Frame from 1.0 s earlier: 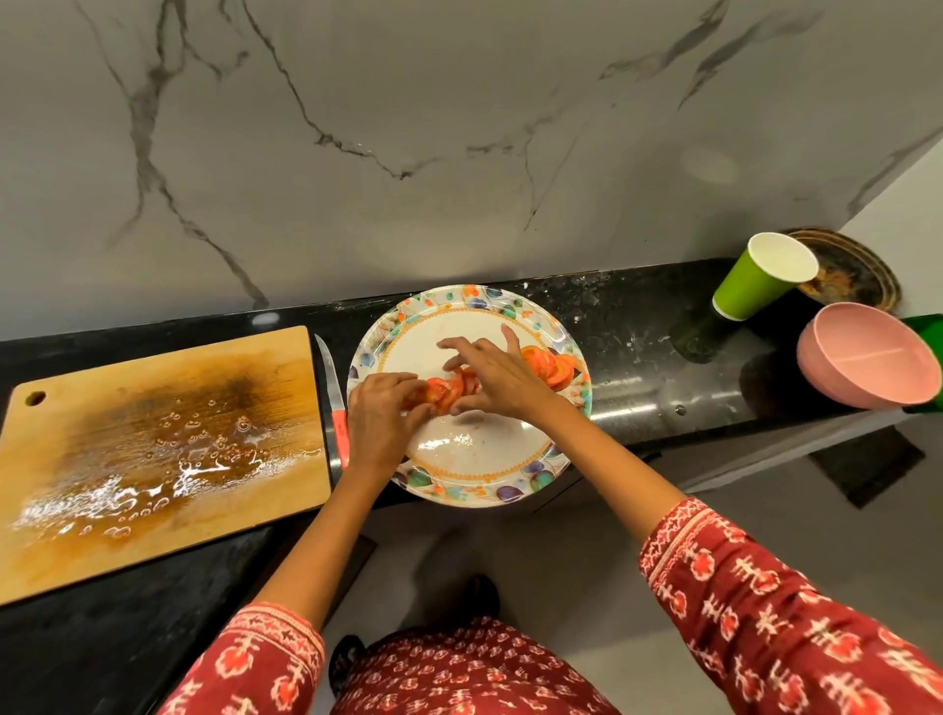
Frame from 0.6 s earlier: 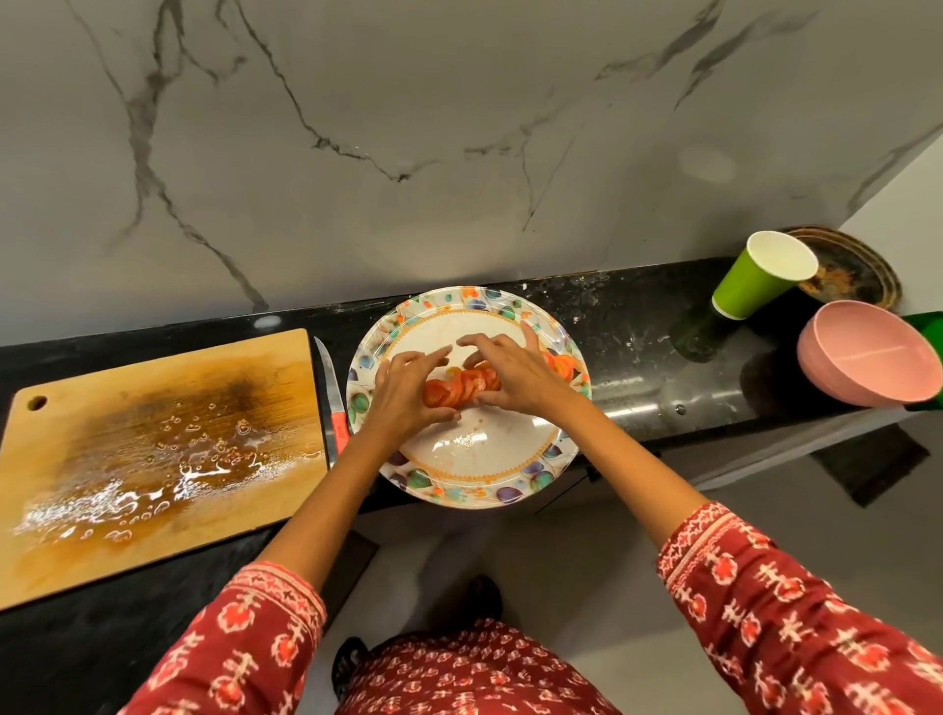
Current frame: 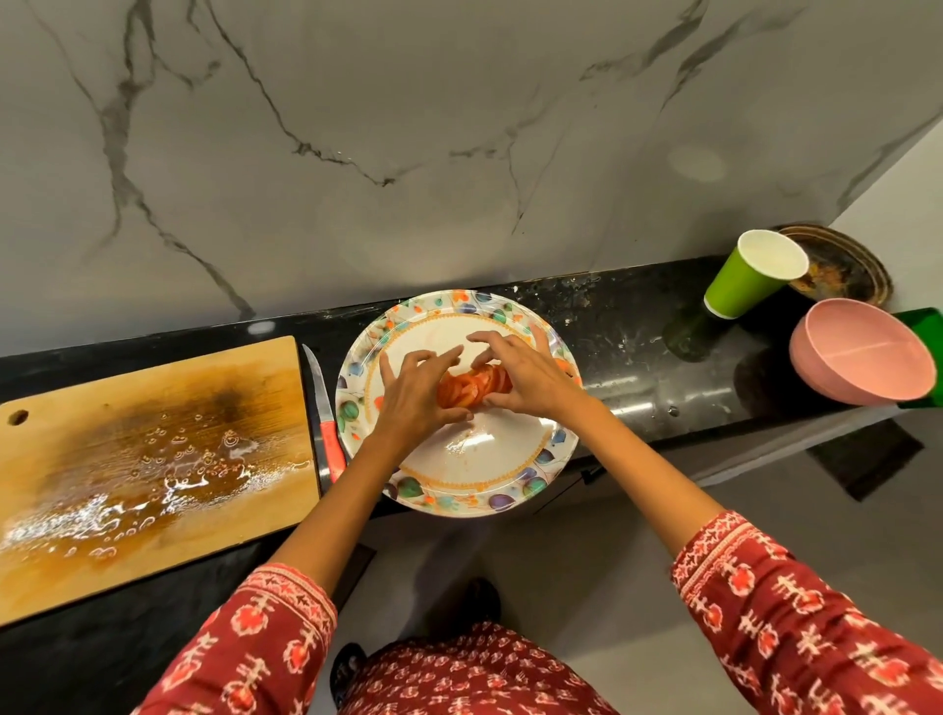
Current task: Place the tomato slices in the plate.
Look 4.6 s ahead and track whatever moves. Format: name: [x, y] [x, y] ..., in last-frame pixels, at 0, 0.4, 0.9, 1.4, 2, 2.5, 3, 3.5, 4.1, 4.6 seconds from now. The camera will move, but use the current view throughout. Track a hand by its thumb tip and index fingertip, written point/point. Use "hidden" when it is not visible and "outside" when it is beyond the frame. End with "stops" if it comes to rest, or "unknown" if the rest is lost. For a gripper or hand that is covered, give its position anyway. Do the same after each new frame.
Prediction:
left hand: [472, 410]/[457, 343] [473, 403]/[462, 354] [482, 398]/[472, 346] [495, 390]/[483, 339] [494, 392]/[484, 338] [508, 388]/[496, 337] [527, 390]/[509, 320] [536, 382]/[513, 321] [545, 388]/[526, 320] [543, 385]/[529, 319]
right hand: [481, 399]/[470, 337] [482, 397]/[476, 341] [491, 395]/[484, 335] [502, 391]/[497, 331] [505, 405]/[502, 326] [527, 395]/[516, 325] [528, 388]/[531, 328] [529, 387]/[536, 326] [539, 393]/[551, 318] [541, 386]/[548, 318]

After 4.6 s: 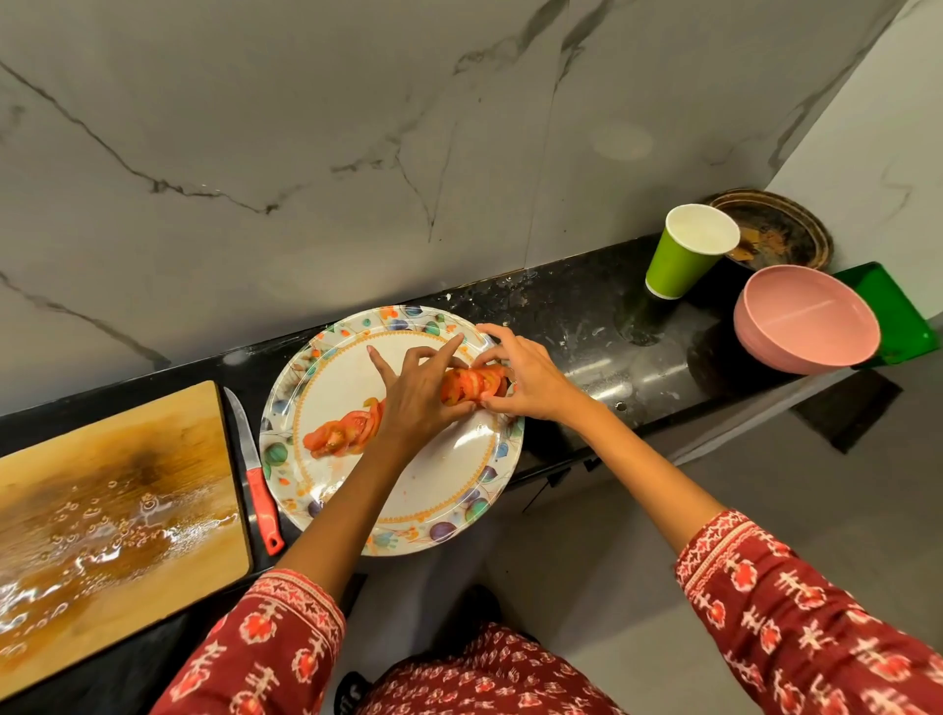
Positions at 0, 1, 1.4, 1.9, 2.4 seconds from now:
left hand: [480, 397]/[457, 330] [495, 393]/[470, 323] [447, 393]/[408, 325] [309, 450]/[302, 409] [320, 457]/[311, 415]
right hand: [479, 398]/[477, 325] [501, 393]/[489, 321] [482, 395]/[475, 321] [420, 390]/[410, 346] [417, 396]/[407, 353]

